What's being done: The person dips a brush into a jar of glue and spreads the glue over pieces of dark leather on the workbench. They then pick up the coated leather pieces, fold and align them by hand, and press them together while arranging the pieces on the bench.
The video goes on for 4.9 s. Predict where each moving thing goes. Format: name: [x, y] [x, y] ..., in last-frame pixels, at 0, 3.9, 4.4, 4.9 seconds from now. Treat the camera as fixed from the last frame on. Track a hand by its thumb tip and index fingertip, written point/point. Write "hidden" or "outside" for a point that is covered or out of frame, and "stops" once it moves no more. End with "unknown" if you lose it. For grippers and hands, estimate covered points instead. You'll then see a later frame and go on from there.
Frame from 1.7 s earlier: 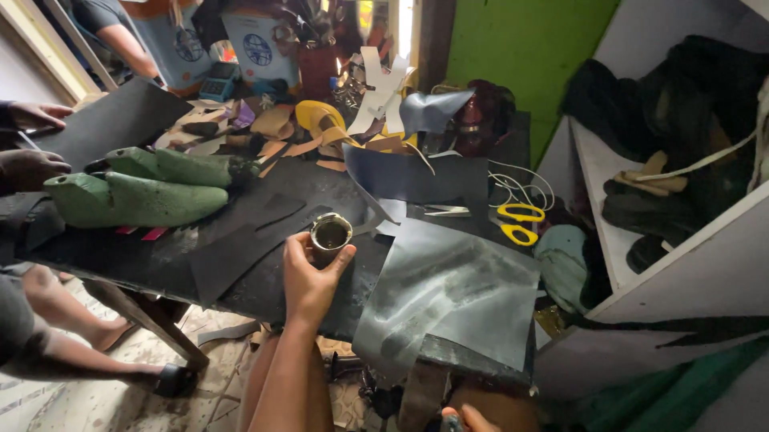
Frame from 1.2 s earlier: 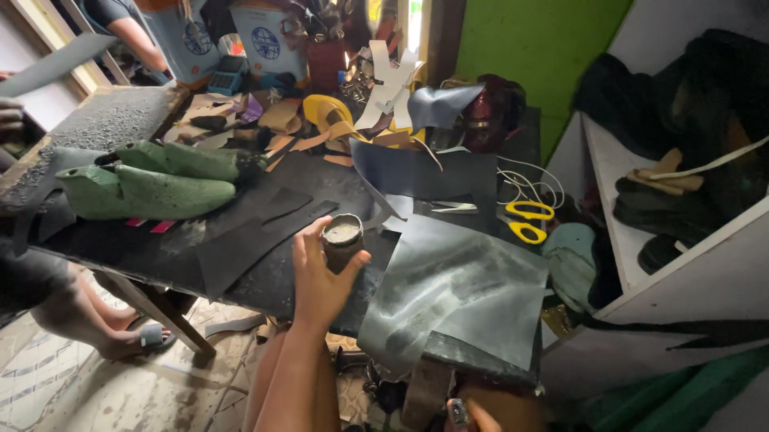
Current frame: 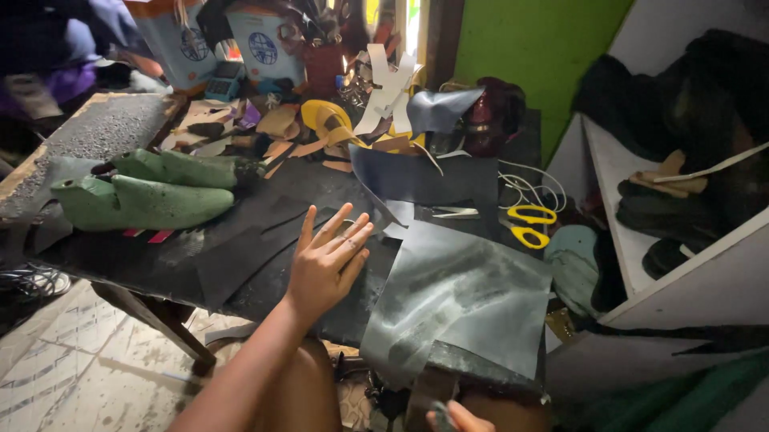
pink-handled glue brush: [443, 418] [331, 131] stops
large glossy grey leather sheet: [461, 298] [409, 280] [411, 282] [417, 283]
left hand: [364, 251]/[370, 226] [351, 252]/[351, 249] [351, 246]/[347, 243] [355, 251]/[349, 241]

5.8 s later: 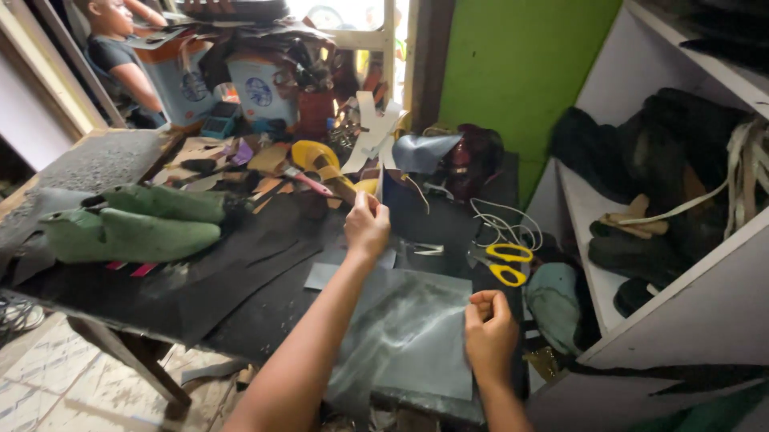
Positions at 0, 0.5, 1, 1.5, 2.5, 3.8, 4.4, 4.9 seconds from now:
L-shaped dark blue leather piece: [408, 204] [400, 189] [407, 166] [382, 133] [369, 157] stops
small grey leather tab: [384, 258] [384, 258] [384, 258] [384, 258] [384, 252] [404, 209] [414, 218] [423, 226]
small grey leather tab: hidden hidden hidden hidden hidden [435, 262] [438, 256] [349, 253]
left hand: [380, 203]/[373, 202] [352, 187]/[357, 159] [350, 147]/[368, 136] [368, 119]/[353, 81] [385, 252]/[365, 243] [408, 211]/[411, 203] [448, 263]/[422, 233] [424, 249]/[417, 213]

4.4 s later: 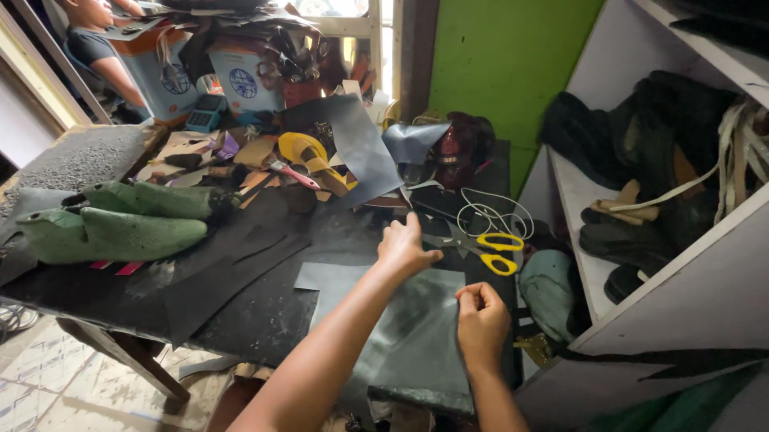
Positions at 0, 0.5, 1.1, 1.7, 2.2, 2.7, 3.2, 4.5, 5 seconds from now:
large glossy grey leather sheet: [402, 330] [402, 330] [402, 330] [402, 330] [402, 330] [387, 332] [384, 316] [374, 323] [374, 323]
small grey leather tab: [404, 208] [413, 217] [224, 233] [213, 231] stops
small grey leather tab: [428, 246] [338, 247] [221, 248] [200, 268] stops
left hand: [439, 253]/[412, 224] [413, 240]/[405, 204] [180, 226]/[126, 206] [220, 282]/[212, 267] [286, 375]/[279, 377] [296, 375]/[303, 391] [302, 341]/[303, 323] [245, 361]/[258, 363] [272, 363]/[266, 362]
right hand: [466, 293]/[461, 297] [466, 296]/[461, 299] [467, 301]/[460, 303] [467, 300]/[459, 300] [464, 298]/[459, 294] [451, 305]/[447, 283] [457, 303]/[462, 283] [463, 305]/[464, 291] [463, 305]/[466, 293]

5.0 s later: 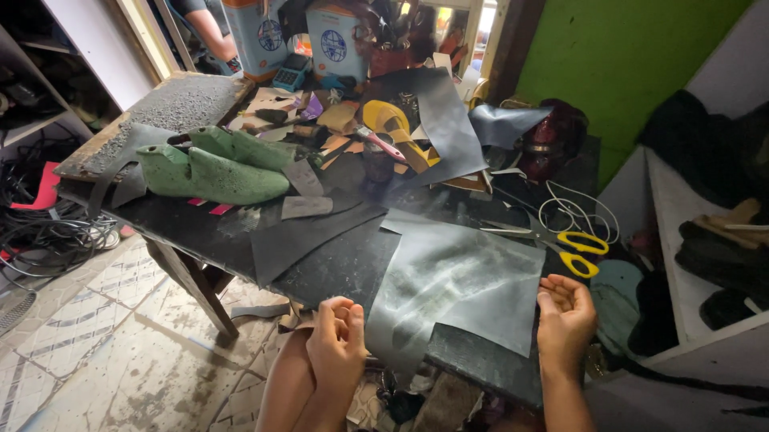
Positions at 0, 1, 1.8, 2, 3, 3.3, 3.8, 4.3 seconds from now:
matte black slit leather piece: [298, 236] [298, 236] [298, 236] [298, 236] [301, 195] [329, 229] [323, 214] [296, 234]
left hand: [355, 307]/[349, 305] [362, 305]/[351, 299] [340, 300]/[335, 297] [297, 272]/[287, 259] [264, 223]/[267, 218] [301, 258]/[293, 254] [301, 246]/[288, 259] [302, 255]/[288, 264]

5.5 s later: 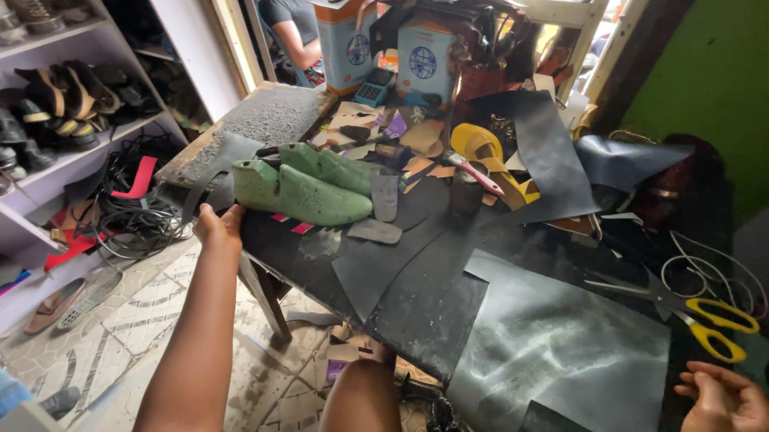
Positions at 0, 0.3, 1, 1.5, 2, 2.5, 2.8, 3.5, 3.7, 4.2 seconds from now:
dark leather upper with cutout: [219, 172] [218, 168] [208, 171] [212, 285] outside outside outside outside outside outside
left hand: [201, 203]/[213, 212] [213, 196]/[213, 197] [185, 193]/[176, 187] [172, 302]/[185, 256] outside/[439, 421] outside unknown
right hand: [703, 385]/[701, 379] [701, 381]/[694, 377] [698, 366]/[695, 365] [711, 384]/[709, 379] outside outside outside outside outside outside

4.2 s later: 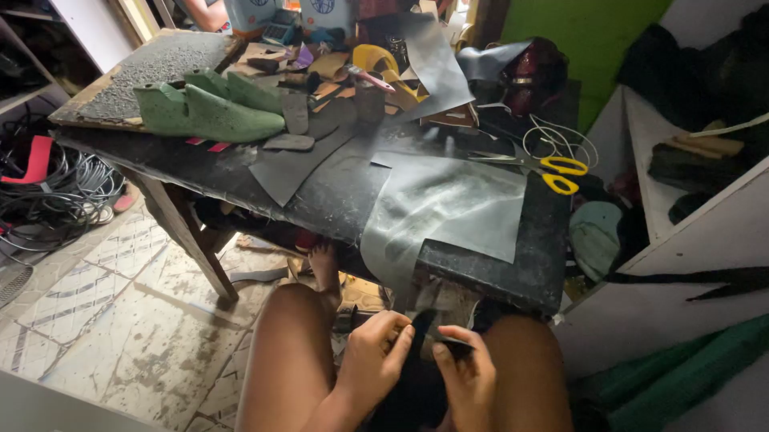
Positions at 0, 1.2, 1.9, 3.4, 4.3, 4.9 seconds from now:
dark leather upper with cutout: [424, 360] [427, 363] [435, 365] [422, 340] [414, 336] [414, 337]
left hand: [410, 330]/[407, 326] [410, 340]/[408, 342] [423, 358]/[419, 346] [361, 311]/[357, 300] [333, 292]/[360, 302] [338, 291]/[357, 303]
right hand: [436, 347]/[436, 336] [440, 348]/[439, 335] [445, 345]/[448, 338] [479, 337]/[475, 340] [479, 331]/[473, 332] [488, 328]/[476, 345]

